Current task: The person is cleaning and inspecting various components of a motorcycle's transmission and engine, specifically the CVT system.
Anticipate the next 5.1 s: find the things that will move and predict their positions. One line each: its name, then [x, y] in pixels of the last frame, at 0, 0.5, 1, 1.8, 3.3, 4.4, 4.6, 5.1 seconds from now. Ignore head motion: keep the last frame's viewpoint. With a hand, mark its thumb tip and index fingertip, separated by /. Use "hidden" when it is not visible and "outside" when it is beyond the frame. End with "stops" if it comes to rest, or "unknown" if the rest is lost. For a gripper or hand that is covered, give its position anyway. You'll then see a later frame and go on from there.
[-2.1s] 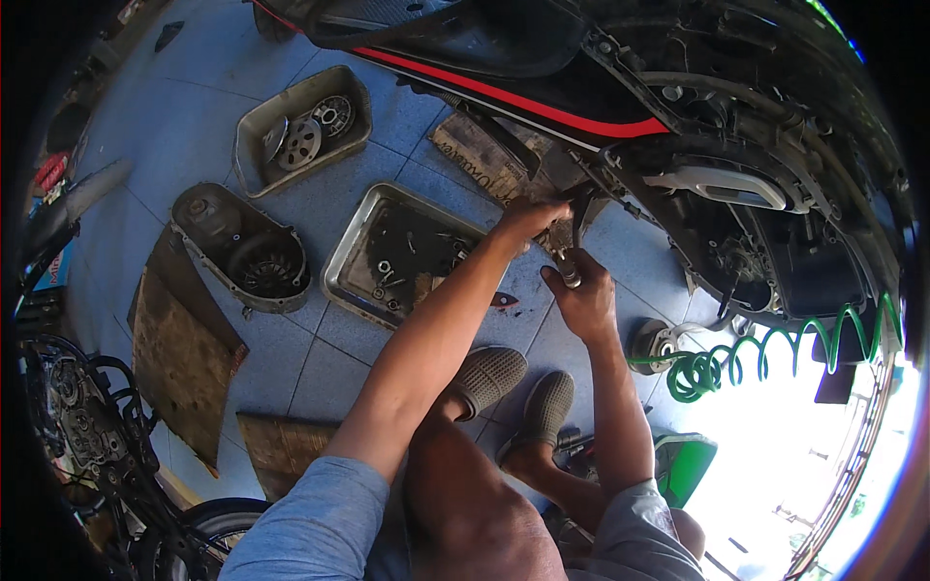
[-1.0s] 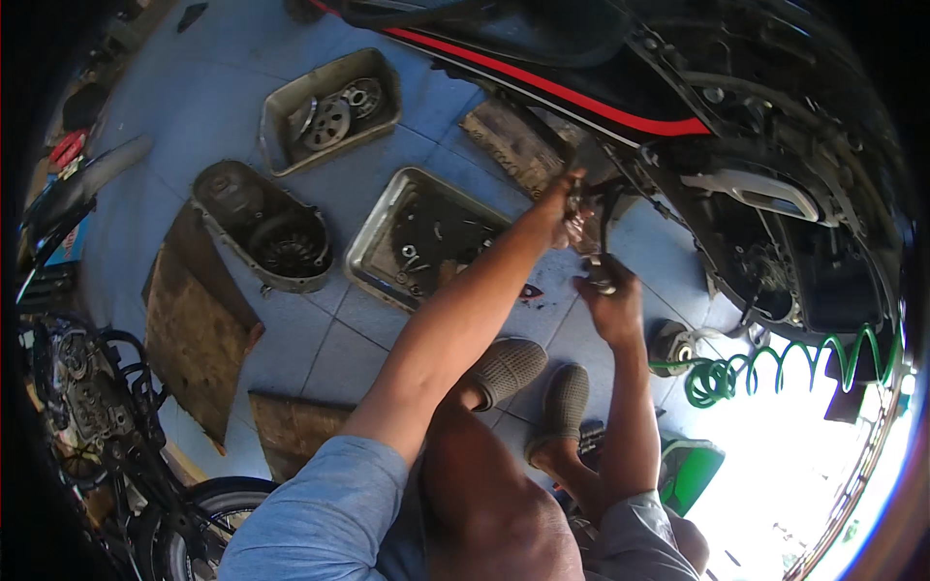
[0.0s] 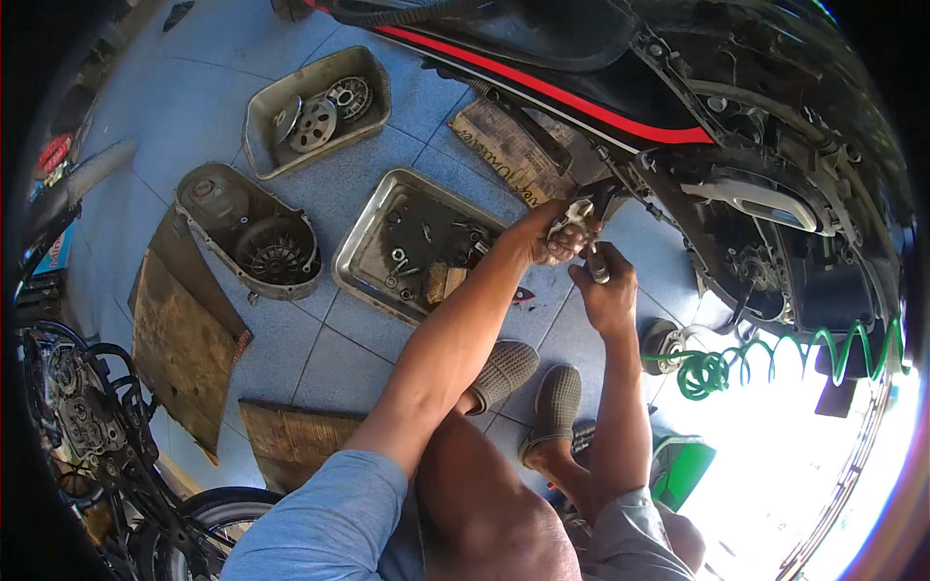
metal air blow gun: [597, 264] [610, 268] [588, 284] [564, 312] [556, 319] [540, 318] [534, 319] [544, 318]
green coiled air hose: [706, 372] [695, 383] [723, 388] [720, 397] [722, 393] [717, 388] stops
wooden-handled paintbrush: [452, 285] [452, 285] [452, 285] [466, 289] [383, 222] stops
handful of shiny metal parts: [571, 228] [577, 233] [460, 192] [277, 153] stops
left hand: [578, 199]/[594, 225] [587, 176]/[594, 213] [483, 145]/[504, 164] [472, 301]/[473, 278] [449, 284]/[452, 258] [444, 243]/[435, 228] [437, 235]/[432, 227] [494, 261]/[490, 253]
right hand: [564, 277]/[575, 257] [583, 277]/[594, 265] [573, 298]/[594, 262] [555, 326]/[574, 296] [548, 333]/[565, 300] [535, 330]/[549, 299] stops

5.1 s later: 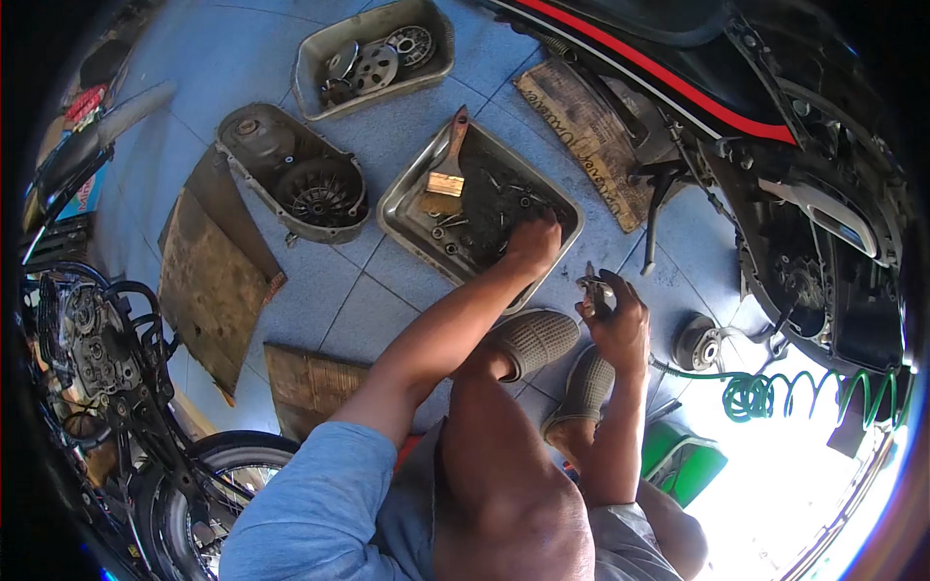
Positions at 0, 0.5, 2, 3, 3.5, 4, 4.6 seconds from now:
metal air blow gun: [597, 293] [592, 289] [587, 289] [585, 293] [591, 291] [612, 271] [623, 269]
green coiled air hose: [751, 397] [751, 393] [749, 389] [751, 394] [756, 393] [739, 400] [731, 397]
handful of metal nuts and washers: hidden hidden hidden [499, 226] [493, 223] [597, 216] [619, 216]
left hand: [551, 228]/[546, 219] [513, 239]/[513, 227] [442, 207]/[437, 201] [512, 225]/[505, 214] [490, 187]/[503, 198] [612, 173]/[607, 199] [629, 177]/[632, 198]
right hand: [586, 303]/[605, 272] [578, 301]/[596, 267] [583, 301]/[598, 272] [586, 303]/[597, 276] [590, 300]/[601, 273] [593, 269]/[617, 248] [607, 263]/[622, 261]

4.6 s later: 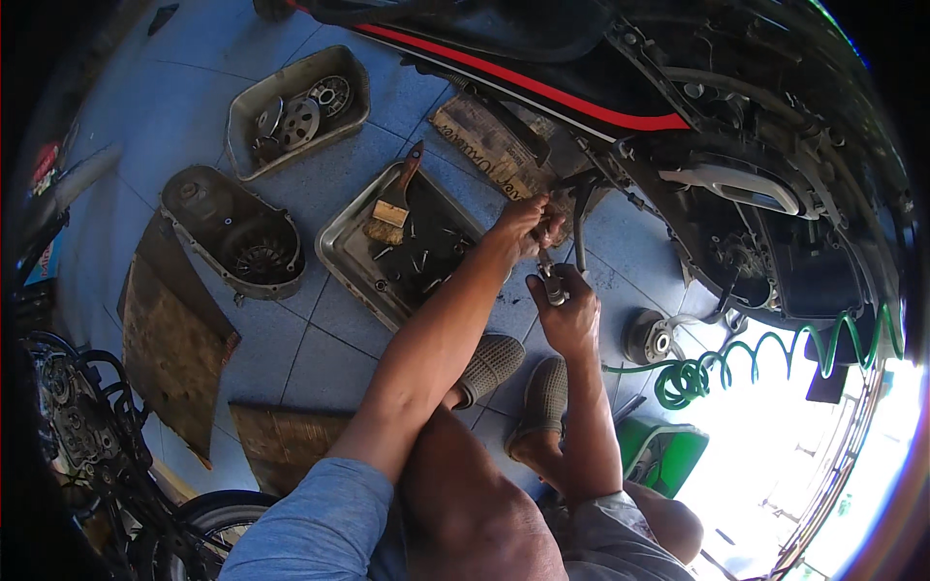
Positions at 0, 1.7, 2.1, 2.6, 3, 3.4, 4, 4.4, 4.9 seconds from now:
metal air blow gun: [552, 283] [586, 286] [588, 286] [585, 288] [585, 283] [573, 279] [564, 276] [580, 279] [561, 317]
green coiled air hose: [684, 382] [698, 396] [678, 392] [686, 389] [684, 386] [683, 385] [677, 389] [695, 396] [711, 405]
handful of metal nuts and washers: [545, 232] hidden [556, 230] [557, 232] [557, 233] [558, 235] [549, 222] [438, 155] [313, 99]
left hand: [550, 194]/[556, 213] [574, 244]/[574, 230] [559, 188]/[569, 205] [579, 224]/[572, 219] [572, 225]/[565, 216] [565, 195]/[563, 215] [548, 186]/[552, 202] [413, 138]/[420, 142] [307, 100]/[306, 96]
right hand: [535, 280]/[551, 275] [564, 290]/[576, 281] [564, 289]/[575, 286] [563, 287]/[576, 278] [560, 286]/[572, 277] [553, 282]/[566, 278] [544, 289]/[558, 275] [563, 289]/[586, 262] [540, 328]/[560, 295]

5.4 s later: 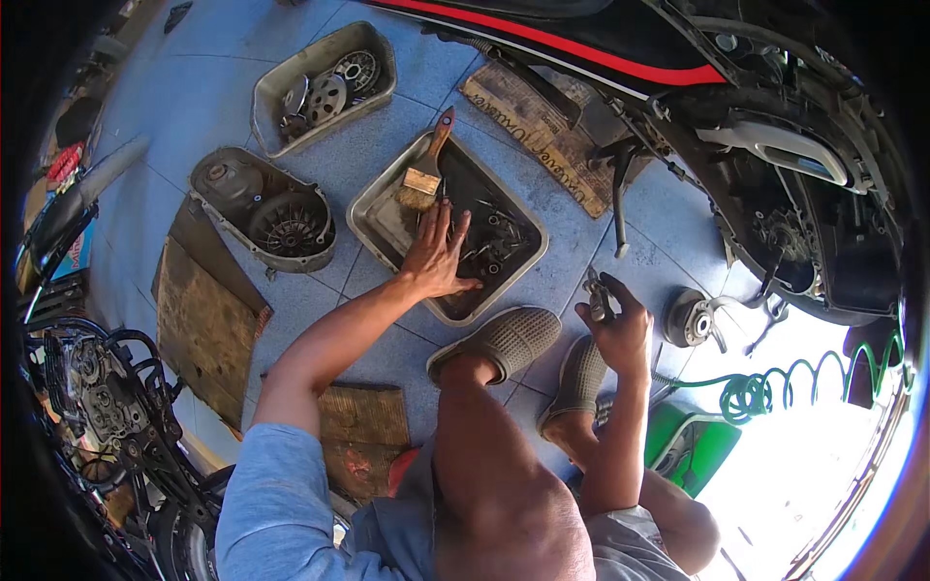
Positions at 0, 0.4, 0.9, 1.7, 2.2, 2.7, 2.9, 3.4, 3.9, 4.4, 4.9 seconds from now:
metal air blow gun: [597, 296] [580, 294] [582, 294] [574, 296] [571, 296] [571, 296] [571, 294] [580, 295] [570, 293] [556, 291] [579, 276]
green coiled air hose: [748, 397] [739, 386] [742, 385] [745, 380] [742, 378] [742, 378] [744, 379] [747, 379] [743, 376] [740, 371] [729, 382]
handful of dark metal bolts: [494, 243] [500, 236] [504, 234] [502, 230] [509, 231] [511, 227] [504, 234] [501, 233] [475, 219] [468, 226] [538, 208]
left hand: [478, 283]/[465, 211] [509, 259]/[511, 207] [477, 217]/[452, 184] [497, 267]/[485, 209] [515, 254]/[526, 217] [519, 253]/[533, 219] [514, 258]/[525, 228] [523, 253]/[516, 226] [483, 196]/[488, 208] [464, 198]/[483, 200] [541, 174]/[555, 192]
right hand: [584, 306]/[605, 274] [567, 304]/[589, 271] [570, 306]/[587, 275] [564, 309]/[582, 275] [561, 312]/[579, 277] [562, 311]/[579, 278] [563, 311]/[579, 277] [569, 310]/[584, 277] [561, 309]/[579, 274] [548, 306]/[565, 268] [559, 282]/[588, 249]

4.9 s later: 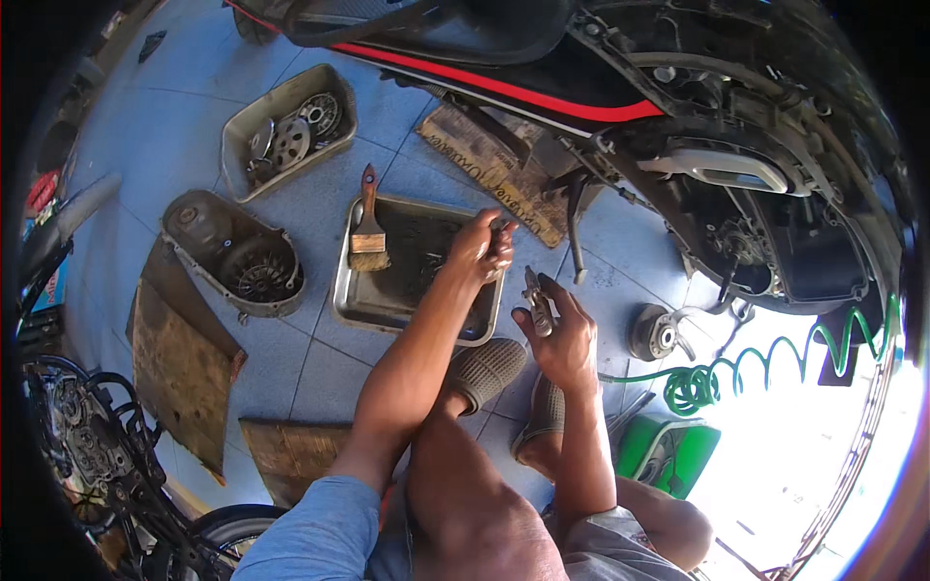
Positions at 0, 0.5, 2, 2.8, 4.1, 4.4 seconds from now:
metal air blow gun: [538, 305] [575, 269] [579, 282] [584, 288] [556, 281] [563, 277]
green coiled air hose: [695, 388] [691, 387] [691, 389] [680, 403] [679, 390] [691, 382]
handful of dark metal bolts: [496, 241] [564, 235] [561, 230] [571, 229] [559, 210] [543, 217]
left hand: [497, 208]/[511, 225] [577, 201]/[581, 215] [571, 188]/[582, 212] [583, 197]/[585, 215] [568, 180]/[564, 199] [559, 185]/[552, 206]
right hand: [519, 313]/[544, 278] [561, 264]/[578, 262] [557, 279]/[569, 279] [557, 285]/[569, 286] [557, 285]/[567, 276] [559, 275]/[567, 255]

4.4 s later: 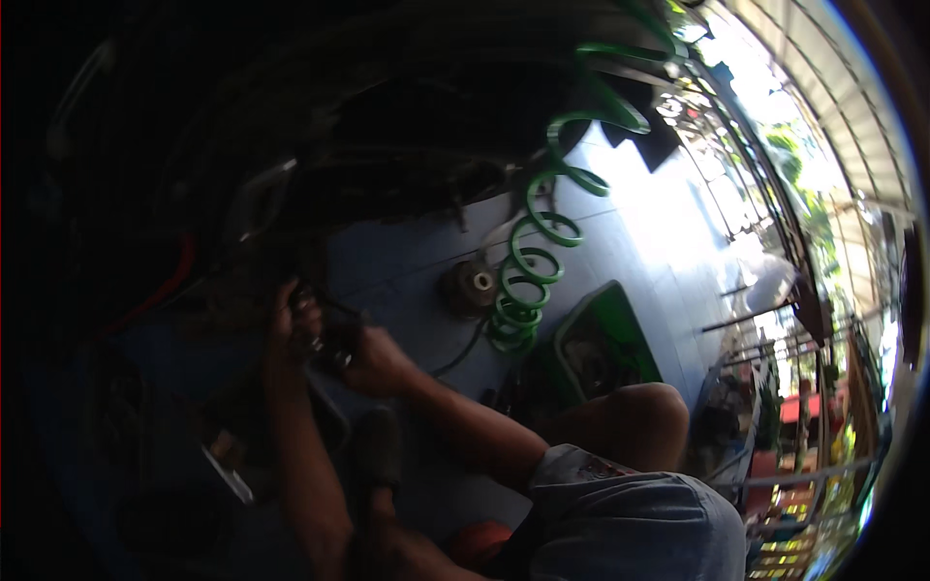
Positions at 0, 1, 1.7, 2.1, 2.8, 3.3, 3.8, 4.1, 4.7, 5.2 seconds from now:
metal air blow gun: [333, 353] [372, 370] [373, 374] [366, 384] [362, 389] [358, 392] [358, 392] [359, 389] [364, 388] [356, 395]
shallow rectangular metal tray: [269, 436] [269, 436] [269, 436] [269, 436] [276, 422] [272, 425] [279, 417] stops
handful of dark metal bolts: [302, 308] [145, 385] [123, 370] hidden hidden hidden hidden hidden hidden hidden
handful of small metal screws: [274, 423] [274, 423] [274, 423] [274, 423] [279, 408] [228, 436] [253, 431] [257, 431] [249, 424] [277, 415]
left hand: [291, 275]/[299, 295] [127, 378]/[135, 373] [137, 355]/[138, 361] [330, 411]/[286, 369] [310, 380]/[297, 377] [222, 402]/[237, 405] [271, 401]/[262, 419] [273, 404]/[268, 415] [273, 397]/[269, 388] [296, 393]/[290, 390]
right hand: [326, 356]/[322, 333] [364, 394]/[361, 350] [368, 399]/[367, 354] [362, 409]/[357, 363] [359, 415]/[354, 368] [355, 417]/[350, 370] [355, 418]/[350, 370] [355, 415]/[351, 367] [361, 416]/[356, 367] [353, 419]/[350, 371]

